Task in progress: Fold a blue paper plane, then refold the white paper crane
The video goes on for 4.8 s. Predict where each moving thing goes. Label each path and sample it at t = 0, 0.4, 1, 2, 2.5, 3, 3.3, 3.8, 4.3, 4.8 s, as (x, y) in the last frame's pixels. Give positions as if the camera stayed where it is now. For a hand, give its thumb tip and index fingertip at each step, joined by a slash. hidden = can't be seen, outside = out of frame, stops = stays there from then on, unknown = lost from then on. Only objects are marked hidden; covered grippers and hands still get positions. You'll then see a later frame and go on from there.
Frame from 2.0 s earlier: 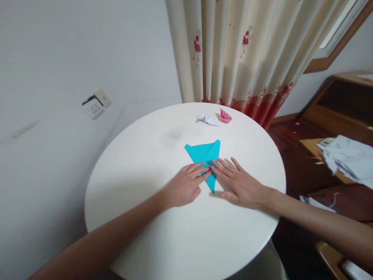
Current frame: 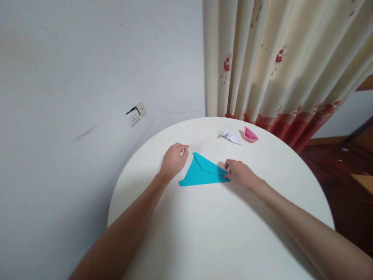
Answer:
blue paper plane: (201, 173) (216, 137) (209, 142) (190, 144) (187, 139) (194, 138) (193, 141) (196, 139) (186, 141) (197, 136)
left hand: (186, 149)/(190, 147) (192, 147)/(183, 141) (212, 160)/(212, 163) (211, 159)/(213, 164) (206, 155)/(212, 155) (213, 159)/(220, 158) (204, 152)/(213, 154) (159, 134)/(171, 134) (204, 151)/(208, 153) (167, 133)/(175, 134)
right hand: (227, 176)/(226, 170) (220, 158)/(227, 162) (211, 164)/(216, 170) (214, 167)/(208, 156) (210, 163)/(210, 172) (208, 165)/(208, 178) (207, 166)/(206, 176) (209, 166)/(208, 174) (204, 169)/(202, 179) (209, 166)/(207, 172)

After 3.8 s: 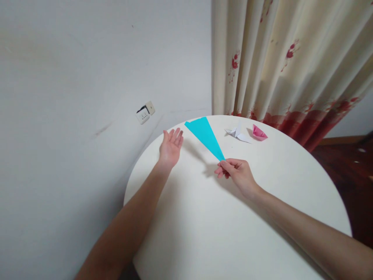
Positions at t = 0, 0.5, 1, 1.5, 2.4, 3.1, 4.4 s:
blue paper plane: (206, 135) (197, 137) (207, 132) (185, 124) (197, 134) (203, 128) (226, 141)
left hand: (170, 131)/(181, 130) (214, 147)/(217, 149) (178, 129)/(185, 130) (202, 140)/(206, 142) (200, 138)/(204, 142) (220, 152)/(223, 156) (232, 168)/(232, 174)
right hand: (218, 161)/(217, 170) (214, 164)/(212, 174) (219, 161)/(216, 168) (215, 163)/(215, 174) (212, 168)/(211, 176) (222, 156)/(220, 162) (225, 158)/(228, 169)

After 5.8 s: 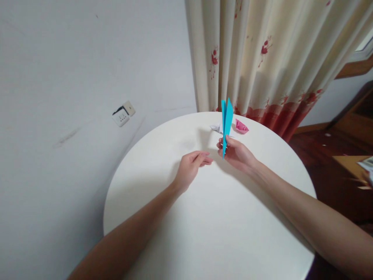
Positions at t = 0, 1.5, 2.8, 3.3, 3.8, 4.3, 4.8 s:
blue paper plane: (226, 122) (182, 133) (177, 142) (194, 132) (189, 128) (215, 150) (183, 133)
left hand: (208, 154)/(211, 156) (194, 145)/(200, 151) (189, 142)/(189, 141) (199, 148)/(202, 155) (194, 145)/(196, 152) (218, 169)/(216, 178) (198, 148)/(200, 157)
right hand: (225, 136)/(224, 139) (200, 161)/(203, 170) (198, 166)/(201, 175) (202, 158)/(201, 166) (207, 152)/(203, 156) (223, 138)/(224, 145) (205, 155)/(205, 162)

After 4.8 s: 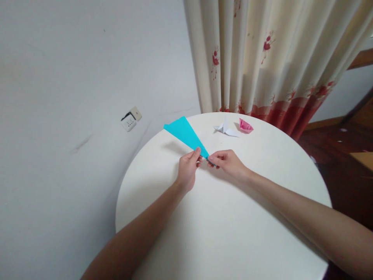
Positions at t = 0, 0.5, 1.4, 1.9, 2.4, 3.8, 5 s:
blue paper plane: (186, 135) (197, 147) (199, 170) (201, 171) (197, 172) stops
left hand: (201, 149)/(203, 157) (193, 146)/(192, 141) (217, 175)/(221, 174) (215, 171)/(217, 174) (213, 167)/(215, 171) (213, 166)/(214, 167) (230, 183)/(225, 164)
right hand: (209, 156)/(209, 163) (219, 159)/(224, 164) (230, 166)/(228, 167) (229, 167)/(226, 169) (238, 161)/(234, 164) (230, 168)/(228, 168) (235, 180)/(229, 169)

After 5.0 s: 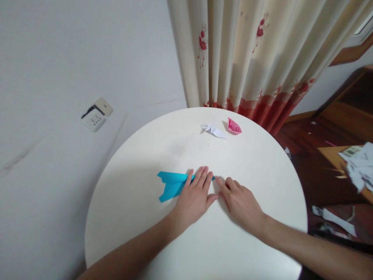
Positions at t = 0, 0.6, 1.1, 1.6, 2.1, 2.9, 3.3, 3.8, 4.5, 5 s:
blue paper plane: (181, 184) (181, 183) (181, 183) (181, 184) (180, 186) (181, 190) (182, 191) (182, 190) (182, 181) (182, 180)
left hand: (218, 196)/(213, 174) (217, 195)/(214, 174) (215, 193)/(213, 173) (211, 197)/(207, 173) (175, 193)/(171, 173) (199, 192)/(203, 178) (193, 193)/(196, 182) (194, 193)/(197, 180) (204, 196)/(198, 176) (203, 197)/(198, 176)

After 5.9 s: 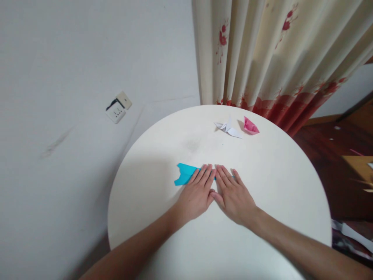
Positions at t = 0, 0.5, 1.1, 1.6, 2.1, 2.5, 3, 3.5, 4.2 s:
left hand: (214, 191)/(216, 171) (185, 181)/(181, 165) (208, 192)/(204, 170) (211, 186)/(208, 166) unknown
right hand: (212, 192)/(213, 171) (210, 195)/(214, 170) (217, 190)/(215, 171) (217, 191)/(215, 171) (239, 190)/(239, 171) (217, 188)/(217, 168) (216, 189)/(219, 169) (219, 188)/(219, 169) (224, 187)/(221, 168)

